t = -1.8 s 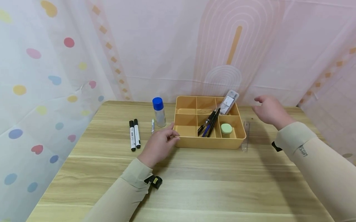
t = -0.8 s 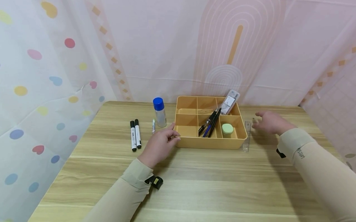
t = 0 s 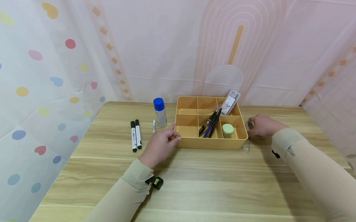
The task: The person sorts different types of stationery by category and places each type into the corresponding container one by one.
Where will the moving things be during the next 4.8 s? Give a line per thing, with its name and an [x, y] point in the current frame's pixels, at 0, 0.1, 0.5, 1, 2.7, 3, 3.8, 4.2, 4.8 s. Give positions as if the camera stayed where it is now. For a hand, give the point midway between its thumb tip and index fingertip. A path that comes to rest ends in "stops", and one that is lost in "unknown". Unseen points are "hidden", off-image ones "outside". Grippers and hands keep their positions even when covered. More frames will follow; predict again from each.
clear plastic ruler: [248, 137] [247, 137] [248, 137] [249, 138] [256, 138] [256, 138] [260, 135] [266, 120] [263, 102]
right hand: [238, 126] [238, 126] [238, 126] [239, 127] [247, 131] [247, 131] [244, 117] [250, 102] [252, 86]

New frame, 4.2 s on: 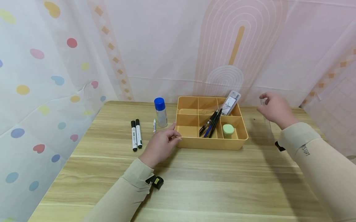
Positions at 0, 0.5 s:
clear plastic ruler: [266, 120] [263, 103]
right hand: [250, 103] [252, 87]

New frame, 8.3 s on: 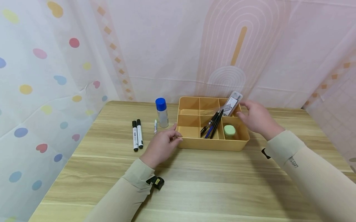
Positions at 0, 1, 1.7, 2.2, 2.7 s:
left hand: [174, 139] [174, 139] [172, 136] [148, 113] [157, 99]
right hand: [229, 107] [234, 126] [235, 132] stops

